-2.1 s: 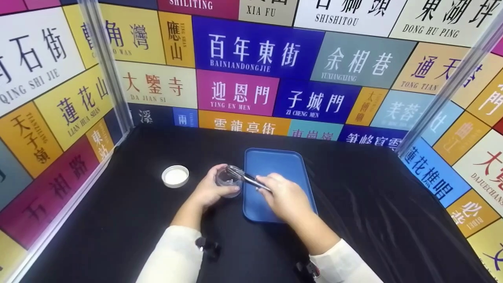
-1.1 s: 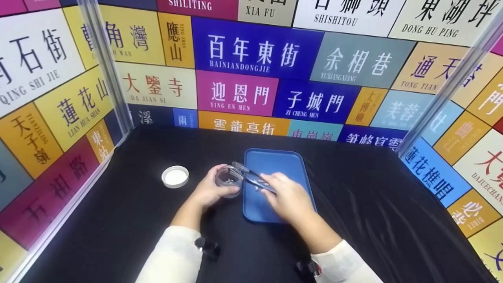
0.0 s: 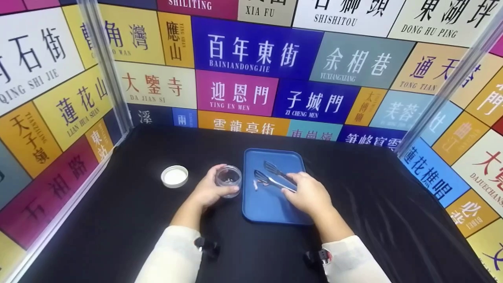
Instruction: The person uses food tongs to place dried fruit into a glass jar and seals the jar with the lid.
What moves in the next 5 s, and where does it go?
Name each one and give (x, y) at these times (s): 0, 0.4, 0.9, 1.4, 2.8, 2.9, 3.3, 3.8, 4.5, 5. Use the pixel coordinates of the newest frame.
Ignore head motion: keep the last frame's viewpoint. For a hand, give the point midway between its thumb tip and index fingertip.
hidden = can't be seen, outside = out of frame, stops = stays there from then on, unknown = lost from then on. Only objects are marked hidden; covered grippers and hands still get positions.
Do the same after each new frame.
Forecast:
metal food tongs with black tips: (277, 179) (279, 180) (278, 181) (278, 182) (271, 176) (269, 175) (261, 176) (252, 180) stops
right hand: (290, 178) (290, 180) (289, 182) (288, 184) (281, 177) (280, 177) (271, 177) (262, 181) stops

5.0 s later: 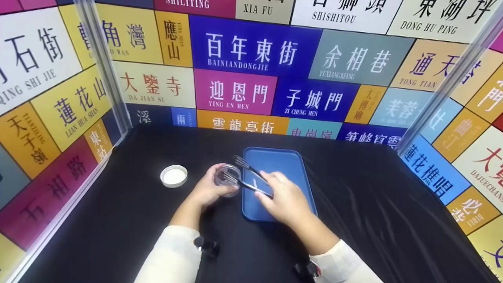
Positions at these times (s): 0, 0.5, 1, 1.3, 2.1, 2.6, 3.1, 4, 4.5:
metal food tongs with black tips: (251, 178) (268, 171) (286, 176) (289, 179) (295, 179) (295, 177) (289, 171) (260, 175) (252, 177)
right hand: (263, 178) (280, 172) (296, 176) (300, 180) (306, 179) (305, 177) (299, 172) (271, 175) (262, 179)

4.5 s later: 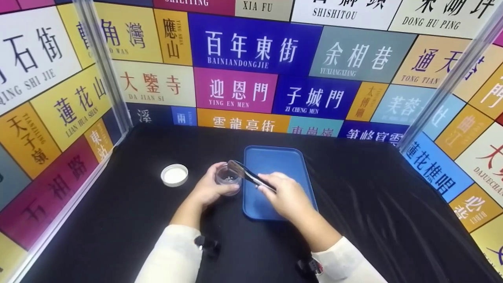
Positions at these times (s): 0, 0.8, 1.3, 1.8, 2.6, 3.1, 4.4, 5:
metal food tongs with black tips: (252, 176) (252, 176) (263, 169) (273, 176) (276, 180) (277, 179) (264, 172) (253, 176)
right hand: (263, 177) (264, 177) (275, 172) (285, 178) (289, 181) (289, 182) (275, 174) (264, 178)

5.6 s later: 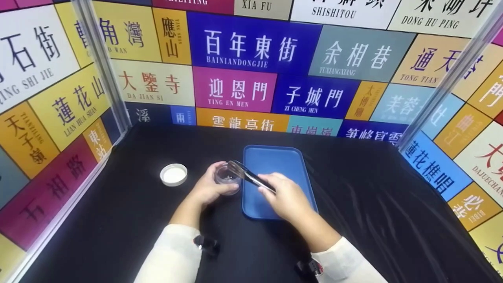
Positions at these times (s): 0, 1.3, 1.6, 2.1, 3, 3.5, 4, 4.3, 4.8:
metal food tongs with black tips: (252, 176) (260, 167) (276, 163) (318, 167) (363, 180) (365, 181) (365, 178) (381, 188) (381, 188)
right hand: (263, 178) (275, 169) (289, 165) (326, 164) (372, 177) (374, 179) (372, 177) (355, 165) (304, 160)

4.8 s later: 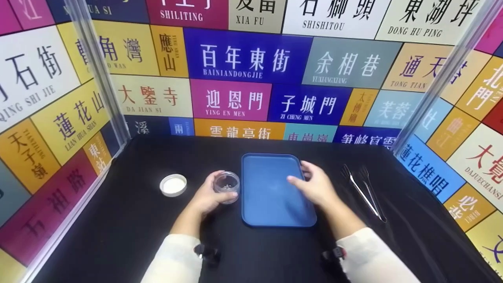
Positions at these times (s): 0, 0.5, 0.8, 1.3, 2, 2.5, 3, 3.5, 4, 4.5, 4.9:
round white jar lid: (173, 185) (173, 185) (173, 185) (173, 185) (173, 185) (173, 185) (173, 185) (176, 183) (179, 182) (186, 180) (192, 177)
left hand: (234, 179) (235, 177) (229, 170) (226, 167) (218, 164) (186, 159) (173, 169) (179, 177) (182, 175) (191, 172) (198, 170)
right hand: (301, 166) (262, 173) (245, 178) (235, 179) (234, 181) (234, 182) (234, 182) (234, 182) (233, 184) (233, 183) (235, 178)

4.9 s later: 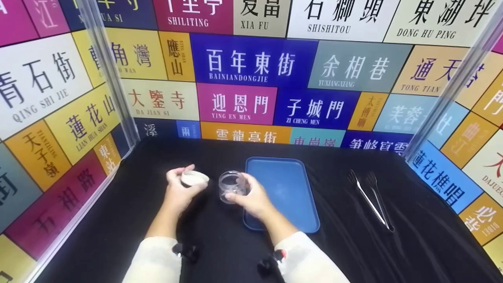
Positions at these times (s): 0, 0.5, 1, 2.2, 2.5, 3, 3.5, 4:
round white jar lid: (194, 179) (206, 173) (224, 178) (228, 181) stops
left hand: (201, 172) (215, 167) (231, 171) (237, 172) (237, 175) stops

